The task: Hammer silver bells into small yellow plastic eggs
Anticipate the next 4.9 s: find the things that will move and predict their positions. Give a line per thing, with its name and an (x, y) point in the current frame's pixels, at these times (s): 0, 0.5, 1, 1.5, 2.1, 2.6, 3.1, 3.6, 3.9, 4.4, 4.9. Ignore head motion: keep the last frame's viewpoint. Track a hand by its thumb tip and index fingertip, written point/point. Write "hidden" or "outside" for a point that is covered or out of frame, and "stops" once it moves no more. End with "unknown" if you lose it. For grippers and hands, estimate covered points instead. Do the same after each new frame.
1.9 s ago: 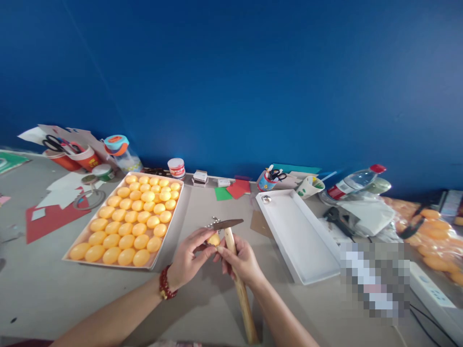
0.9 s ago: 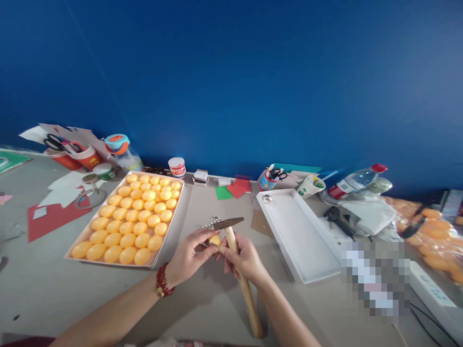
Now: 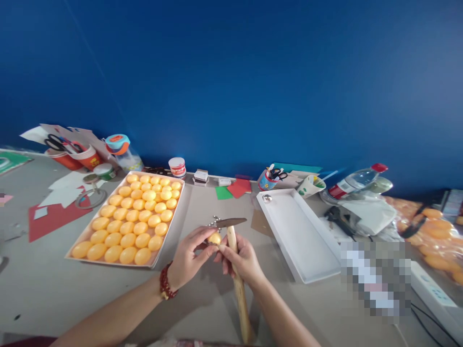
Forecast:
wooden-handled hammer: (237, 271) (248, 265) (250, 264) (247, 266) (247, 265) (251, 266) (248, 267) stops
yellow plastic egg with silver bells: (215, 238) (210, 232) (208, 228) (207, 230) (206, 230) (209, 230) (208, 231) (207, 231) (208, 230) (209, 231) (214, 236)
left hand: (214, 245)/(218, 232) (213, 237)/(212, 220) (210, 233)/(208, 222) (210, 235)/(208, 223) (210, 235)/(208, 224) (211, 236)/(209, 224) (210, 236)/(209, 224) (211, 236)/(209, 224) (211, 237)/(209, 224) (211, 236)/(210, 224) (213, 243)/(216, 228)
right hand: (219, 244)/(223, 247) (229, 241)/(226, 243) (229, 242)/(226, 244) (227, 245)/(225, 248) (228, 246)/(226, 249) (229, 244)/(227, 246) (228, 245)/(227, 249) (228, 247)/(226, 249) (228, 246)/(226, 248) (229, 244)/(227, 244) (229, 239)/(228, 244)

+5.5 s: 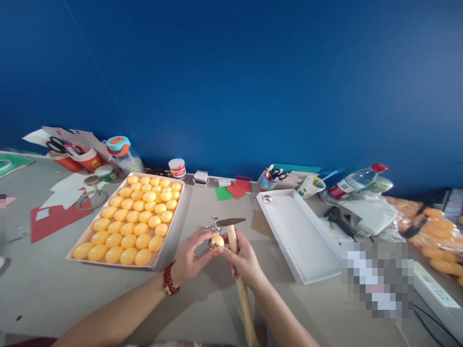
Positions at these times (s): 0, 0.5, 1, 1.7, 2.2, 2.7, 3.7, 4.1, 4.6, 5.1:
yellow plastic egg with silver bells: (217, 243) (218, 248) (218, 249) (220, 250) (200, 239) (192, 243) (208, 234) (212, 245) (215, 245) (213, 241)
left hand: (216, 252)/(219, 235) (218, 257)/(220, 239) (213, 253)/(220, 240) (211, 253)/(220, 243) (204, 236)/(206, 234) (196, 221)/(197, 243) (205, 233)/(211, 228) (217, 253)/(216, 236) (218, 256)/(219, 239) (212, 249)/(218, 233)

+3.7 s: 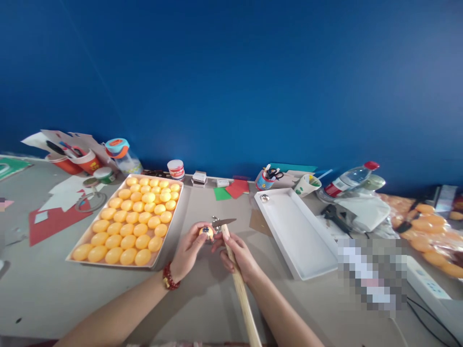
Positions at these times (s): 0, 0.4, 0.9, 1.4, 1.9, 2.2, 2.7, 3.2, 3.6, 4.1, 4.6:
yellow plastic egg with silver bells: (207, 233) (211, 244) (214, 244) (212, 240) (214, 240) (215, 243) (214, 241) (216, 245) (216, 245) (207, 237) (202, 235)
left hand: (205, 232)/(210, 227) (217, 251)/(215, 235) (218, 254)/(218, 237) (211, 247)/(216, 232) (214, 249)/(216, 232) (215, 250)/(218, 235) (213, 249)/(216, 233) (216, 253)/(219, 235) (213, 251)/(219, 233) (205, 241)/(211, 228) (200, 229)/(208, 233)
right hand: (225, 233)/(217, 238) (220, 238)/(218, 238) (221, 238)/(220, 236) (221, 239)/(222, 233) (219, 242)/(219, 236) (219, 243)/(219, 235) (218, 247)/(219, 237) (221, 245)/(219, 236) (222, 242)/(219, 235) (229, 231)/(223, 232) (223, 243)/(215, 244)

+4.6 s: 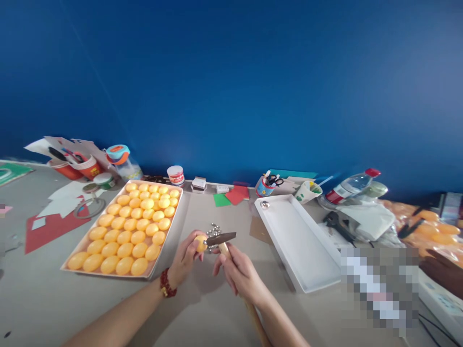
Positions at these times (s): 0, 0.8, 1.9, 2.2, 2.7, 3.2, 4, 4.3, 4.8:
wooden-handled hammer: (239, 284) (240, 283) (236, 283) (236, 281) (238, 282) (234, 286) (233, 290) (232, 289) (231, 295)
yellow plastic egg with silver bells: (200, 243) (202, 245) (210, 248) (210, 248) (213, 249) (213, 251) (213, 250) (212, 249) (203, 246)
left hand: (198, 237)/(206, 241) (197, 235)/(207, 240) (213, 253)/(215, 239) (213, 255)/(216, 242) (212, 259)/(216, 239) (212, 260)/(220, 243) (212, 257)/(219, 244) (212, 257)/(218, 244) (209, 251)/(208, 241)
right hand: (222, 252)/(214, 253) (223, 249)/(221, 246) (217, 256)/(217, 241) (216, 251)/(219, 238) (221, 246)/(220, 240) (214, 252)/(216, 245) (213, 252)/(217, 247) (211, 252)/(217, 246) (212, 251)/(213, 245)

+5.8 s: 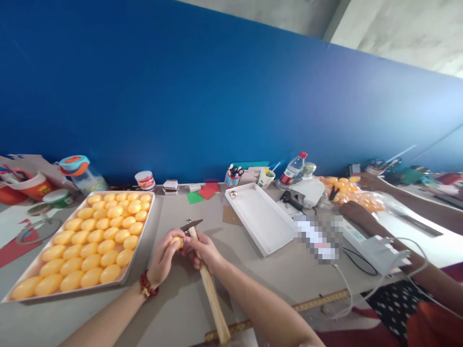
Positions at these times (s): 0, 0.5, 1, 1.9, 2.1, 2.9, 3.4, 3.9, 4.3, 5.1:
wooden-handled hammer: (205, 275) (206, 269) (206, 270) (206, 268) stops
yellow plastic egg with silver bells: (176, 242) (185, 253) (186, 242) (183, 245) (184, 243) (187, 238) (186, 238) (185, 236) (187, 239) (187, 240)
left hand: (178, 238)/(184, 238) (182, 244)/(189, 232) (191, 246)/(192, 232) (189, 252)/(190, 236) (189, 250)/(188, 232) (186, 245)/(189, 230) (187, 245)/(188, 229) (184, 242)/(187, 227) (185, 244)/(189, 231) (187, 246)/(188, 231)
right hand: (187, 235)/(186, 239) (186, 240)/(188, 239) (189, 237)/(190, 235) (190, 238)/(187, 233) (192, 236)/(190, 237) (192, 237)/(190, 230) stops

